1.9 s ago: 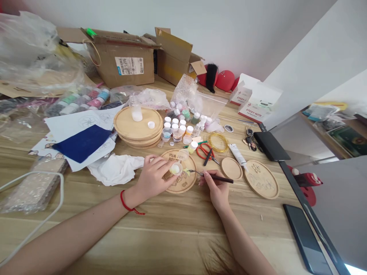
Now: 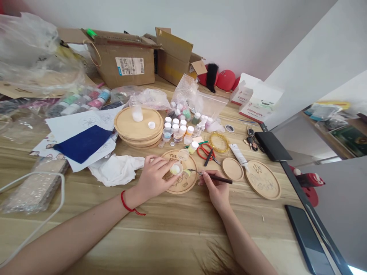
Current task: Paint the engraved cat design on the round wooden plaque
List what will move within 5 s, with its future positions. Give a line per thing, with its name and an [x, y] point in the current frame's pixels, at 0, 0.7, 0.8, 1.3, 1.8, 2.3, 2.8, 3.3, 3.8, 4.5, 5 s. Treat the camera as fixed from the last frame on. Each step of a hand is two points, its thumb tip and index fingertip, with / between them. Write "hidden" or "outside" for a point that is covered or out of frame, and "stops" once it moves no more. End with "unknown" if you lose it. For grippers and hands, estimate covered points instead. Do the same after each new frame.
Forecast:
right hand: [204, 173]/[203, 174] [204, 173]/[204, 174] [205, 173]/[204, 174] [208, 172]/[208, 174] [204, 173]/[203, 174] [206, 173]/[205, 175] [207, 174]/[206, 177] [207, 174]/[205, 176] [208, 175]/[207, 177] [208, 176]/[208, 179] [209, 176]/[208, 180]

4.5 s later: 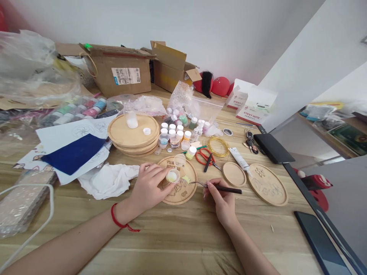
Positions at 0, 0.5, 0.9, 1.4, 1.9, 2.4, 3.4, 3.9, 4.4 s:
black-handled palette knife: [217, 187] [218, 187] [218, 188] [201, 196] [198, 199] [200, 199] [214, 182] [211, 181] [211, 181]
right hand: [209, 183]/[208, 187] [209, 183]/[209, 187] [210, 182]/[208, 186] [197, 195]/[193, 188] [191, 198]/[187, 192] [196, 197]/[190, 193] [212, 178]/[207, 178] [204, 179]/[203, 179] [204, 178]/[204, 181]

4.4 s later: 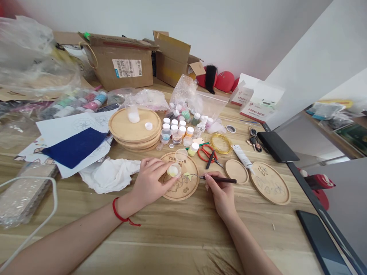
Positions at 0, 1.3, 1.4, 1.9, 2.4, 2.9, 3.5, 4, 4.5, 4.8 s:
black-handled palette knife: [213, 178] [212, 178] [212, 178] [219, 174] [215, 179] [210, 184] [212, 184] [209, 184] [213, 183] [213, 184]
right hand: [207, 175]/[206, 177] [207, 175]/[205, 177] [207, 175]/[206, 176] [218, 169]/[211, 172] [207, 178]/[206, 177] [201, 184]/[199, 181] [203, 183]/[201, 181] [200, 185]/[199, 182] [204, 182]/[203, 180] [204, 183]/[202, 181]

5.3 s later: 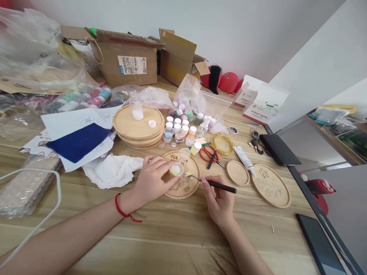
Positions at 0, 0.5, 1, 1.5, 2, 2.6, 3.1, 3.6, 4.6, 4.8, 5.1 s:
black-handled palette knife: [213, 183] [214, 183] [212, 184] [212, 185] [212, 184] [218, 184] [215, 186] [222, 187] [210, 187] [223, 182] [220, 181]
right hand: [204, 183]/[203, 181] [205, 182]/[203, 179] [203, 184]/[202, 181] [203, 185]/[202, 182] [203, 185]/[202, 182] [210, 183]/[209, 181] [207, 186]/[205, 185] [211, 186]/[213, 182] [208, 182]/[200, 182] [219, 176]/[213, 179] [215, 176]/[210, 180]

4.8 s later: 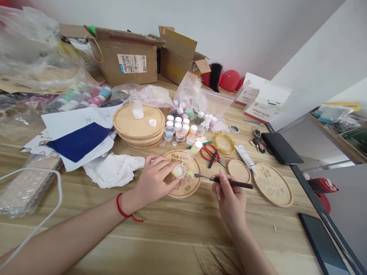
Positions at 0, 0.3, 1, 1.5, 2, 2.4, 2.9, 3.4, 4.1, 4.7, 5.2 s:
black-handled palette knife: [224, 181] [221, 180] [217, 182] [216, 183] [214, 179] [214, 180] [214, 180] [215, 182] [216, 182] [236, 214] [223, 224]
right hand: [220, 175]/[214, 178] [216, 175]/[211, 179] [210, 178]/[205, 181] [208, 181]/[206, 182] [203, 181]/[201, 179] [204, 182]/[201, 179] [205, 182]/[202, 180] [205, 183]/[201, 182] [206, 182]/[202, 180] [220, 229]/[213, 208] unknown

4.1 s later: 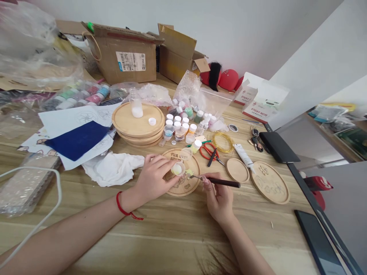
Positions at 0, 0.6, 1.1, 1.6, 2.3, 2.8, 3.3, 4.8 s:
black-handled palette knife: [215, 180] [235, 210] [223, 220] [207, 231] [202, 182] [206, 177] [218, 172] [216, 175]
right hand: [206, 180]/[202, 178] [220, 225]/[213, 204] unknown

